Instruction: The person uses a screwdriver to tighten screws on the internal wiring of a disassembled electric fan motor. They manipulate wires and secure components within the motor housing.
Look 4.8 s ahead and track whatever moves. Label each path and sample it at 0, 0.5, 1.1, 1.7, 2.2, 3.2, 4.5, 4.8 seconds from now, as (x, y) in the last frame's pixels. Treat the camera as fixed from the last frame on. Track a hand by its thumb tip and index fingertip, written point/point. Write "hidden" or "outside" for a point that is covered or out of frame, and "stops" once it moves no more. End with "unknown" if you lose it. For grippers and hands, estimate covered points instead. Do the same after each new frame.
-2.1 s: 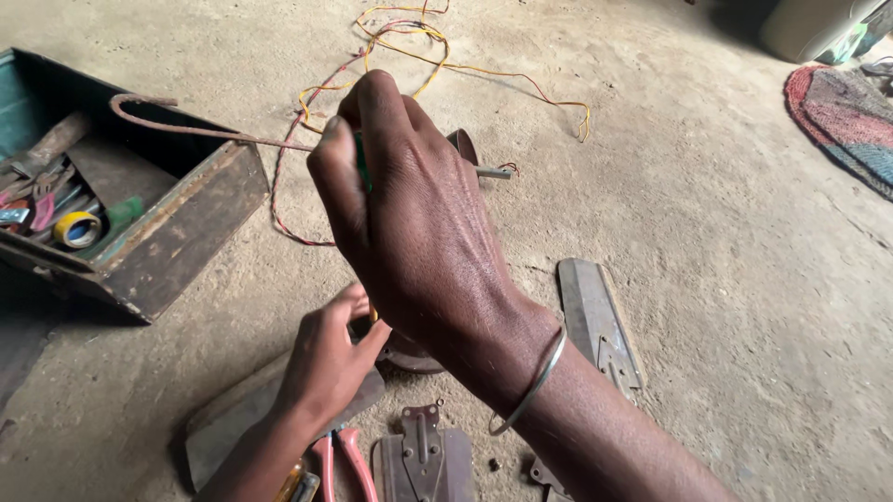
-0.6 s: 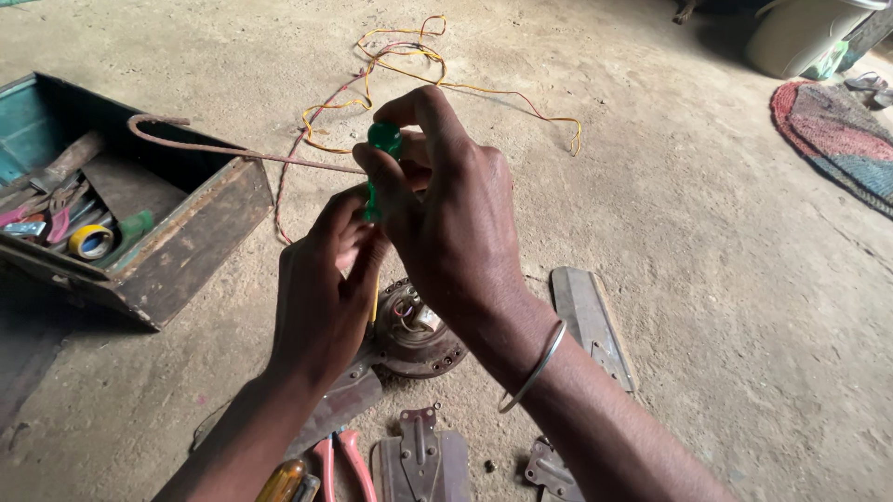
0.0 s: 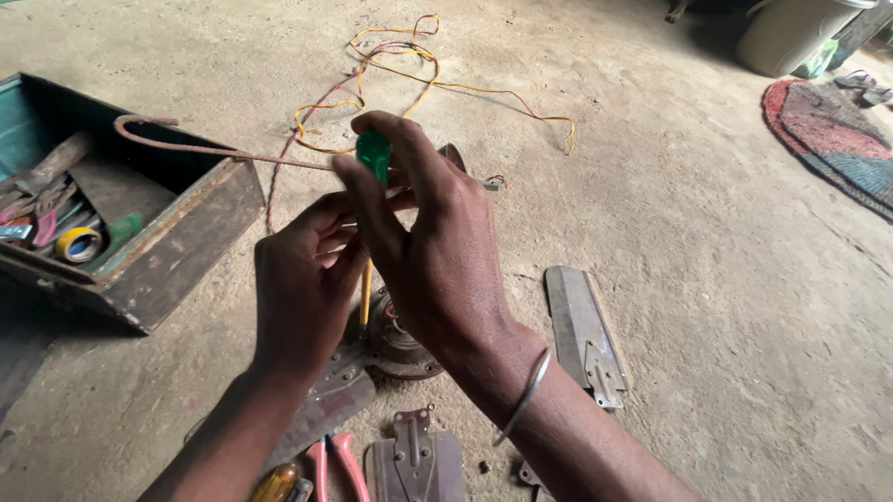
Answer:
right hand: (342, 173)/(359, 133) (342, 161)/(356, 123) (346, 175)/(374, 131) (342, 179)/(383, 155) (354, 169)/(370, 133) (347, 180)/(347, 125) (334, 192)/(366, 152) (341, 178)/(349, 132)

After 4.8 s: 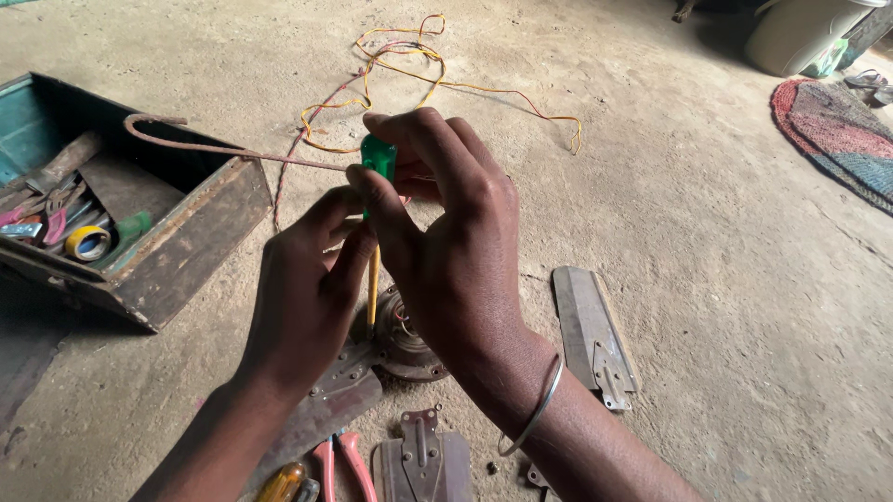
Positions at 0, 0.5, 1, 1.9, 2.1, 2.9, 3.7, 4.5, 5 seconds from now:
left hand: (374, 228)/(379, 189) (378, 230)/(380, 195) (382, 226)/(383, 200) (404, 217)/(399, 206) (388, 229)/(384, 190) (389, 228)/(400, 194) (385, 226)/(392, 203) (391, 226)/(380, 209) (387, 221)/(385, 198)
right hand: (354, 172)/(362, 126) (354, 175)/(367, 122) (367, 178)/(364, 118) (366, 182)/(366, 114) (363, 183)/(366, 123) (370, 192)/(376, 119) (352, 184)/(382, 121) (362, 192)/(377, 151) (360, 189)/(375, 145)

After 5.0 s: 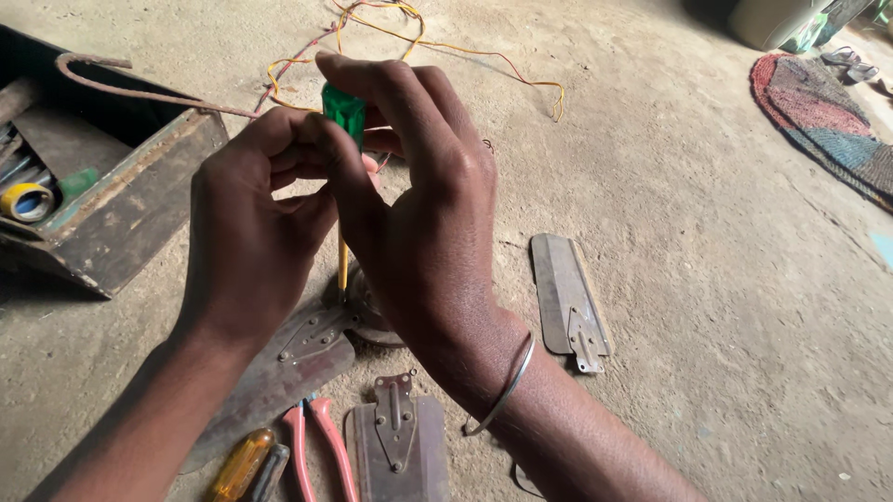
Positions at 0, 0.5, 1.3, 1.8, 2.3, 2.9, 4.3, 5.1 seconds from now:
left hand: (351, 170)/(348, 144) (351, 177)/(358, 145) (355, 175)/(353, 136) (362, 186)/(370, 143) (364, 189)/(365, 151) (360, 188)/(358, 149) (361, 183)/(366, 160) (365, 172)/(352, 129)
right hand: (314, 126)/(329, 72) (318, 123)/(334, 72) (330, 115)/(327, 56) (346, 107)/(373, 86) (340, 118)/(366, 94) (324, 123)/(345, 73) (333, 120)/(327, 72) (323, 113)/(342, 86)

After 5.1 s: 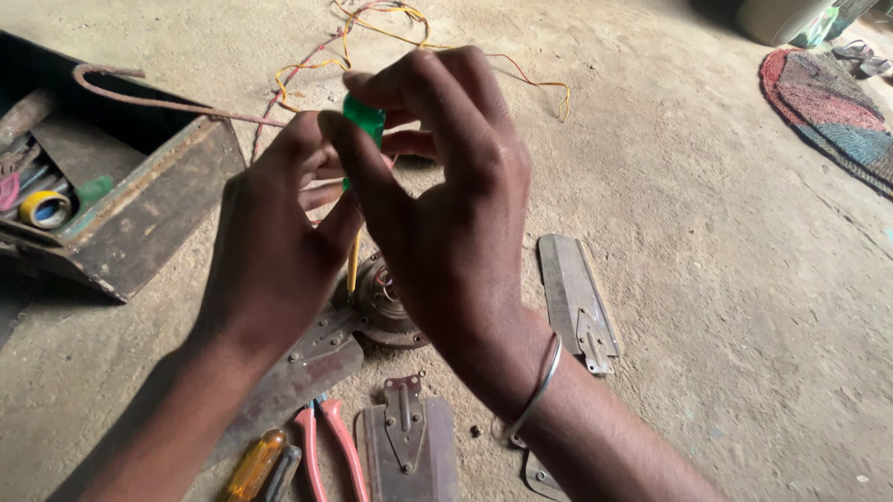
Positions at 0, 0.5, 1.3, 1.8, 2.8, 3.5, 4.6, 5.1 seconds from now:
green-handled screwdriver: (357, 205) (352, 202) (358, 209) (365, 205) (356, 207) (358, 208) (360, 207) (351, 226)
left hand: (373, 174)/(360, 132) (353, 171)/(371, 140) (366, 169)/(352, 139) (369, 178)/(379, 146) (371, 172)/(368, 150) (373, 170)/(360, 151) (365, 191)/(372, 171) (368, 207)/(368, 191)
right hand: (333, 117)/(351, 91) (332, 126)/(340, 97) (319, 129)/(345, 95) (350, 115)/(372, 95) (334, 140)/(360, 101) (333, 136)/(358, 98) (349, 139)/(377, 112) (329, 178)/(361, 108)

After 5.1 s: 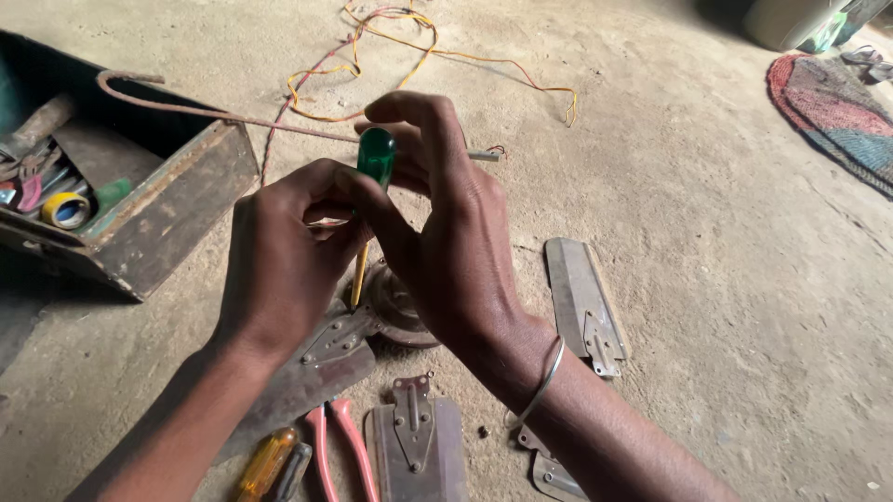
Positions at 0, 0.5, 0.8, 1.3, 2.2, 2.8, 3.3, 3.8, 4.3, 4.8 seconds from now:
green-handled screwdriver: (366, 230) (401, 199) (428, 191) (427, 197) (390, 259) (386, 281) (391, 286) (397, 288) (405, 299) (412, 291)
dark metal fan blade: (283, 388) (283, 388) (283, 388) (283, 388) (283, 388) (283, 388) (288, 379) (274, 392) (282, 451) (341, 467)
left hand: (382, 212)/(382, 197) (385, 254)/(388, 240) (388, 287)/(388, 281) (368, 300)/(369, 280) (362, 302)/(362, 292) (374, 303)/(366, 293) (369, 310)/(359, 302) (361, 301)/(352, 306) (356, 293)/(360, 307) (369, 307)/(384, 313)
right hand: (346, 184)/(379, 116) (398, 135)/(433, 85) (461, 100)/(497, 67) (412, 220)/(413, 228) (392, 279)/(395, 283) (390, 295)/(392, 296) (395, 300)/(400, 301) (402, 302)/(402, 303) (384, 302)/(401, 313) (391, 300)/(398, 316)

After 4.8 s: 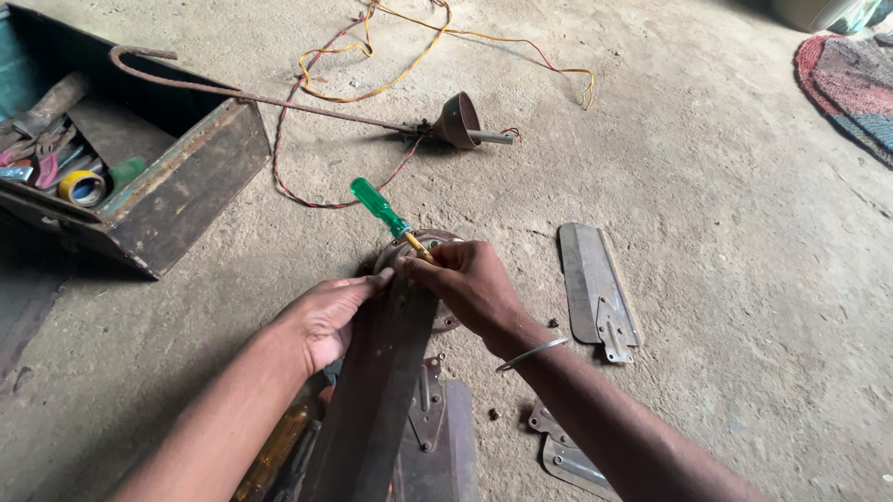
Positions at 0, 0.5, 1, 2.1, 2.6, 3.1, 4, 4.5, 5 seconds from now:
green-handled screwdriver: (428, 258) (442, 258) (451, 251) (459, 332) (458, 339) (457, 334) (445, 300) (448, 296) (446, 275)
dark metal fan blade: (366, 411) (411, 408) (421, 397) (444, 467) (446, 471) (446, 475) (442, 466) stops
left hand: (386, 275)/(400, 282) (391, 285)/(393, 291) (399, 278)/(405, 280) (411, 345)/(412, 345) (410, 361)/(407, 351) (416, 363)/(406, 354) (349, 314)/(336, 286) (347, 313)/(343, 295) (352, 306)/(346, 289)
right hand: (409, 266)/(414, 282) (420, 277)/(425, 275) (426, 270)/(428, 263) (442, 350)/(445, 333) (443, 356)/(444, 335) (439, 351)/(446, 334) (430, 305)/(442, 316) (433, 301)/(444, 312) (436, 284)/(439, 290)

